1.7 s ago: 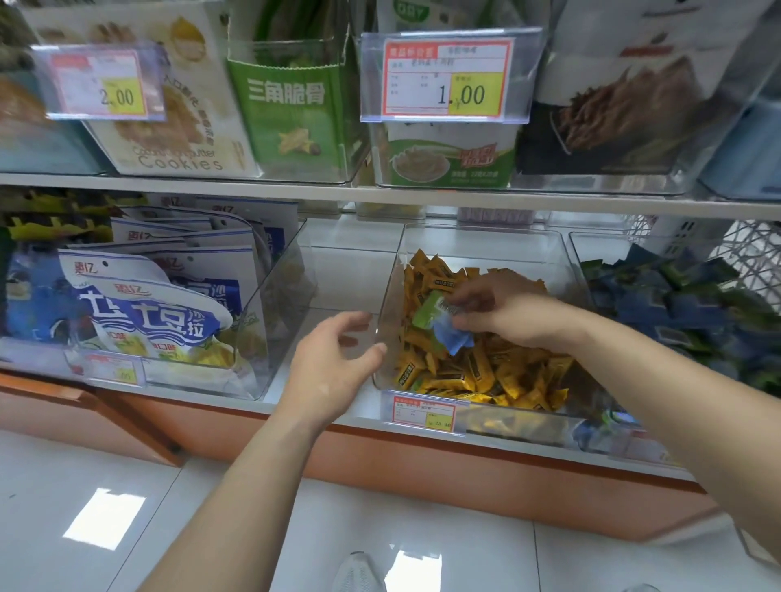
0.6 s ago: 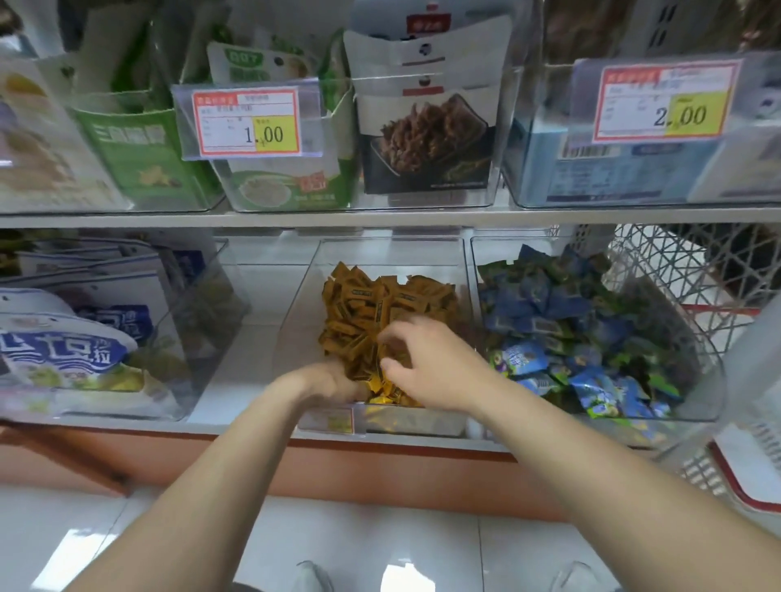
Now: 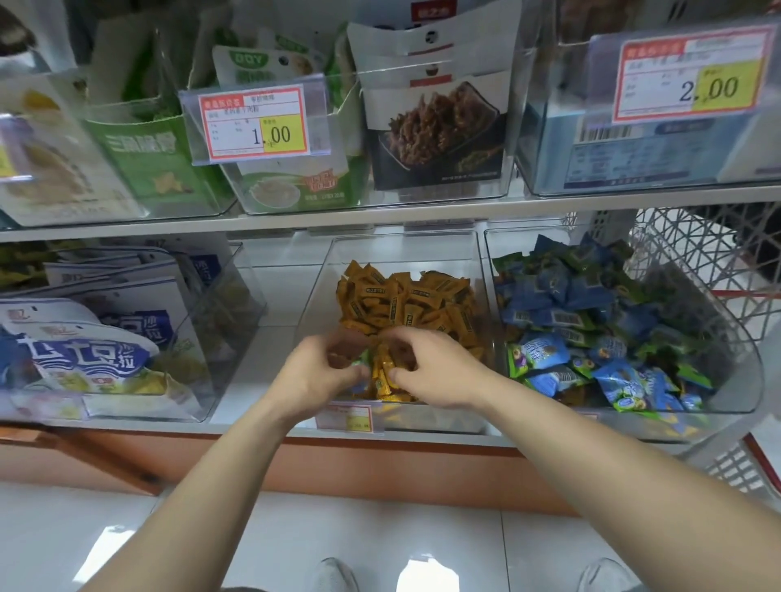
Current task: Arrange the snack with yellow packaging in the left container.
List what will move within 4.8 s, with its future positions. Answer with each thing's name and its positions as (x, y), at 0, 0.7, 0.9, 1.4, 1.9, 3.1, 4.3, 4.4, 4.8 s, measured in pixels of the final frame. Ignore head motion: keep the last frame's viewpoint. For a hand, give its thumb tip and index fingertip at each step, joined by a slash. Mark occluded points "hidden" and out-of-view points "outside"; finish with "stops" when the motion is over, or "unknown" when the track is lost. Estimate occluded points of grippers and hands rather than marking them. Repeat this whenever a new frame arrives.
pile of yellow snack packets: (405, 320) (409, 323) (408, 321) (412, 336) (407, 336) (399, 327) (392, 335) (390, 324) (395, 325)
left hand: (368, 368)/(371, 342) (452, 385)/(441, 339) (457, 396)/(458, 347) (388, 333)/(392, 307) (386, 359)/(391, 339) (395, 340)/(383, 332) (370, 307)/(370, 297) (375, 335)/(372, 334) (394, 358)/(384, 369)
right hand: (389, 368)/(378, 330) (544, 289)/(552, 267) (510, 292)/(520, 263) (473, 344)/(478, 282) (478, 343)/(480, 282) (402, 334)/(430, 326) (402, 279)/(406, 286) (393, 330)/(409, 335) (391, 359)/(440, 342)

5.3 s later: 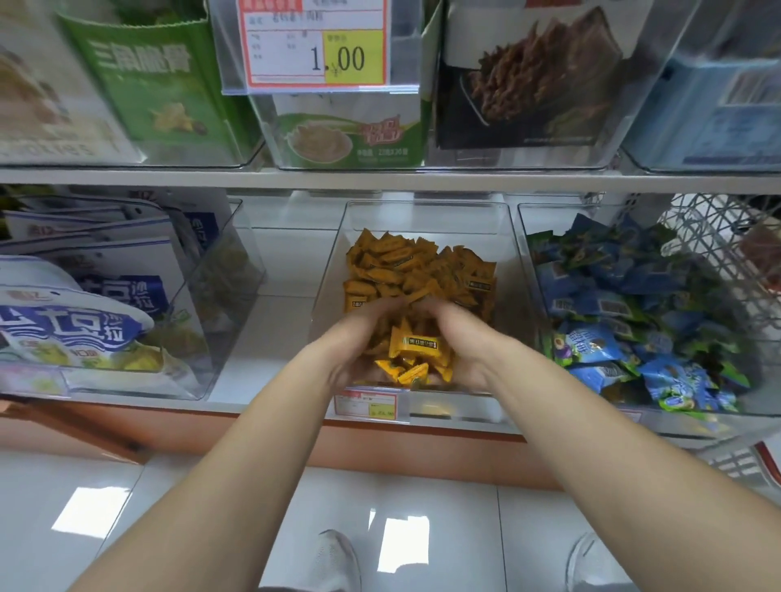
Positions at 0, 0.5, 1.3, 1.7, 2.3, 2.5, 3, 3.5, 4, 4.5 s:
pile of yellow snack packets: (417, 305) (417, 313) (434, 318) (419, 342) (426, 322) (419, 319) (438, 322) stops
left hand: (405, 300)/(416, 323) (372, 278)/(392, 293) (426, 350)/(419, 326) (325, 311)/(325, 279) (330, 300)/(331, 264) (333, 299)/(334, 265) (386, 285)/(401, 289) (443, 296)/(439, 301) (439, 307)/(435, 295) (420, 298)/(411, 261)
right hand: (410, 303)/(395, 324) (446, 261)/(441, 277) (430, 297)/(422, 283) (347, 366)/(343, 340) (421, 337)/(426, 325) (422, 337)/(425, 333) (422, 323)/(415, 294) (431, 333)/(424, 309) (435, 336)/(425, 307) (440, 325)/(431, 299)

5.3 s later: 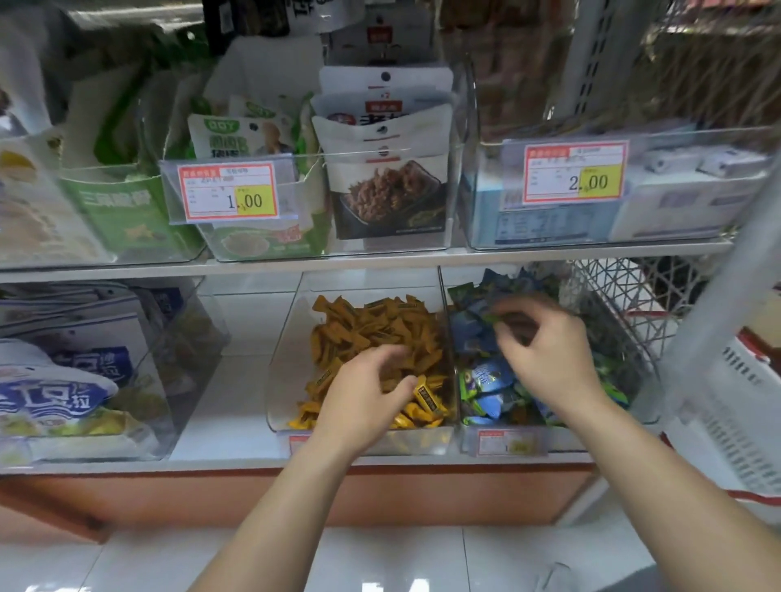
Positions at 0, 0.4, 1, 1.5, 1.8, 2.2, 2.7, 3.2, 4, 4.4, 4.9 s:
pile of yellow snack packets: (376, 348) (380, 362) (367, 366) (369, 371) (375, 373) (363, 370) (362, 371) (372, 372) stops
left hand: (414, 375)/(410, 345) (429, 335)/(428, 324) (374, 366)/(377, 348) (434, 353)/(424, 333) (428, 370)/(425, 353) (383, 355)/(388, 344) (390, 329)/(379, 329) (394, 359)/(397, 346) (404, 331)/(403, 330) (418, 348)/(408, 340) (423, 357)/(412, 336)
right hand: (499, 327)/(486, 315) (437, 336)/(451, 298) (441, 339)/(444, 296) (439, 338)/(442, 294) (439, 339)/(443, 293) (442, 337)/(444, 294) (438, 338)/(443, 294) (441, 339)/(444, 295) (498, 314)/(487, 297) (421, 346)/(431, 306) (428, 352)/(439, 302)

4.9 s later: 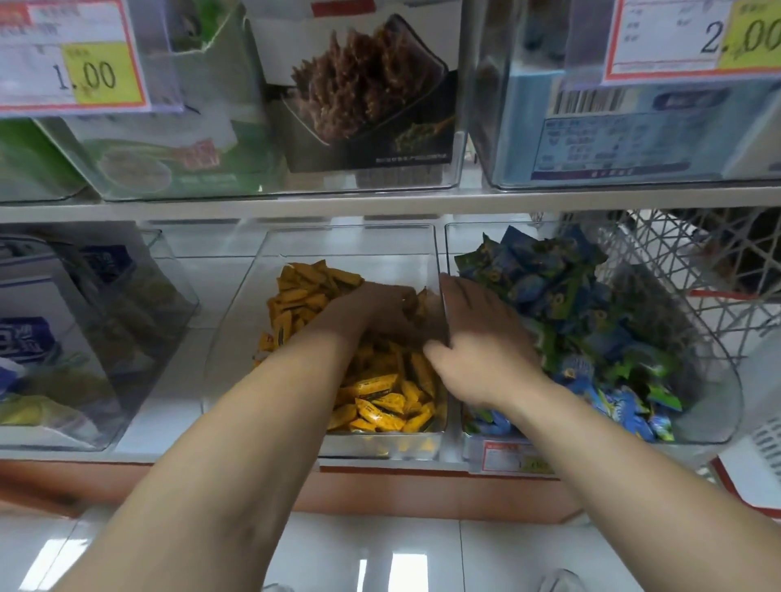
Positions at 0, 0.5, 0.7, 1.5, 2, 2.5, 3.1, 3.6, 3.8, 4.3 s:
pile of yellow snack packets: (364, 354) (341, 354) (342, 352) (367, 355) (363, 357) (367, 351) (365, 354) (372, 389) (372, 389) (374, 357)
blue and green snack packet: hidden hidden hidden hidden hidden hidden hidden (416, 327) (527, 292) hidden
left hand: (421, 338)/(410, 312) (345, 310)/(349, 294) (338, 307)/(311, 300) (390, 280)/(402, 290) (350, 301)/(316, 292) (365, 298)/(363, 278) (373, 298)/(357, 283) (398, 312)/(394, 296) (374, 319)/(372, 305) (421, 293)/(404, 263)
right hand: (425, 337)/(442, 273) (425, 339)/(442, 274) (426, 339)/(441, 275) (428, 336)/(443, 272) (429, 335)/(439, 274) (428, 336)/(441, 272) (429, 336)/(439, 275) (407, 320)/(400, 294) (523, 298)/(510, 278) (424, 329)/(449, 278)

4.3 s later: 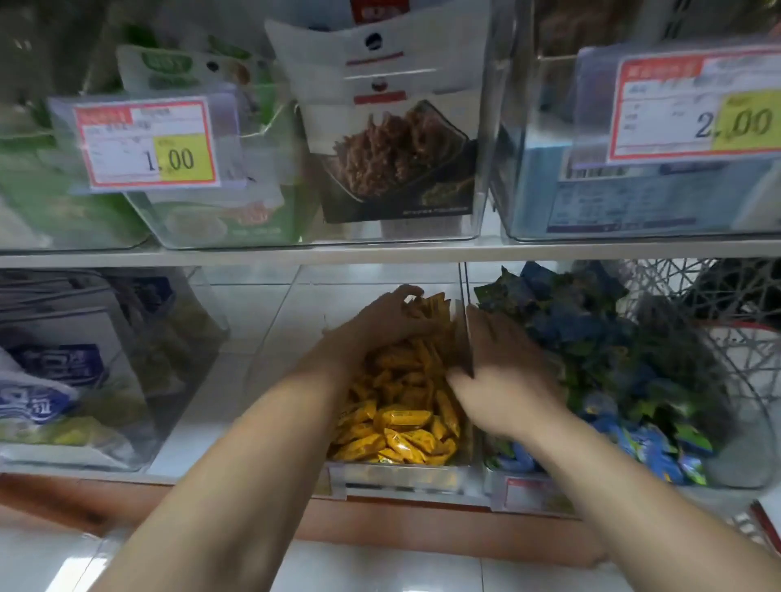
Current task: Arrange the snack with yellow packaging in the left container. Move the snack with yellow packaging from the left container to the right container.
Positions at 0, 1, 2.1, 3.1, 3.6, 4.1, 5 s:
pile of yellow snack packets: (397, 388) (390, 388) (387, 386) (360, 381) stops
small bunch of yellow snack packets: hidden hidden hidden (561, 451) (561, 451) (543, 435) (618, 391)
left hand: (441, 324)/(425, 294) (431, 347)/(388, 322) (392, 366)/(404, 339) (536, 437)/(545, 430) (545, 427)/(552, 396) (540, 422)/(540, 403) (655, 421)/(620, 366)
right hand: (445, 362)/(469, 311) (451, 360)/(465, 304) (459, 350)/(469, 319) (610, 438)/(591, 411) (582, 445)/(560, 432) (546, 437)/(565, 418) (633, 358)/(629, 360)

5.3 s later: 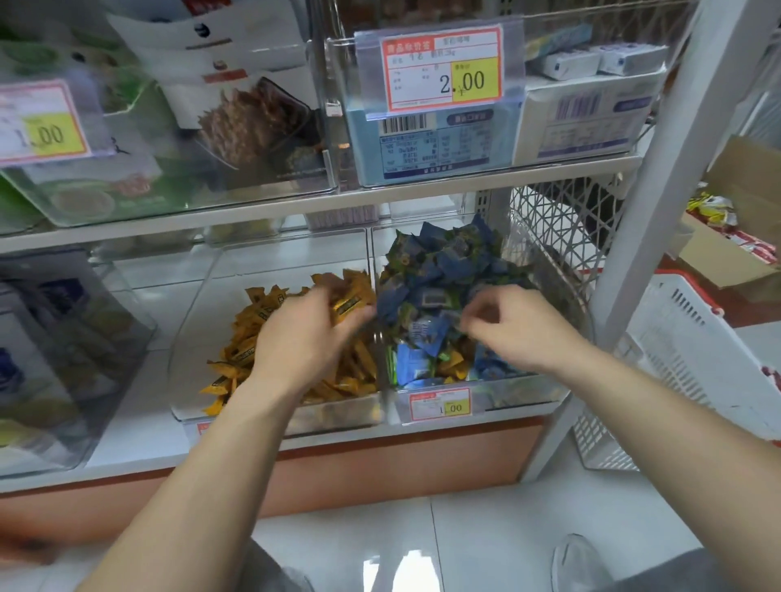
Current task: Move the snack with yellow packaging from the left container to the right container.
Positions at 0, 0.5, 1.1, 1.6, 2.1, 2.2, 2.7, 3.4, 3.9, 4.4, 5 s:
yellow snack packet: hidden (450, 360) (408, 308) (419, 322) (418, 322) (418, 323) (417, 321) (422, 294) (352, 301) (321, 303) hidden
yellow snack packet: hidden hidden (453, 372) (445, 377) (437, 382) (437, 381) (437, 377) (462, 302) (396, 310) (348, 330) hidden
left hand: (374, 305)/(342, 287) (414, 336)/(406, 309) (419, 309)/(411, 297) (422, 326)/(416, 310) (420, 326)/(415, 313) (420, 326)/(415, 312) (422, 323)/(415, 311) (424, 290)/(418, 289) (369, 285)/(370, 290) (342, 292)/(333, 291) (477, 332)/(478, 313)
right hand: (460, 318)/(461, 327) (456, 353)/(452, 343) (458, 347)/(453, 359) (444, 371)/(448, 370) (441, 380)/(438, 381) (441, 381)/(432, 376) (435, 391)/(435, 374) (474, 288)/(467, 287) (398, 314)/(388, 272) (354, 323)/(354, 274) (507, 312)/(496, 305)

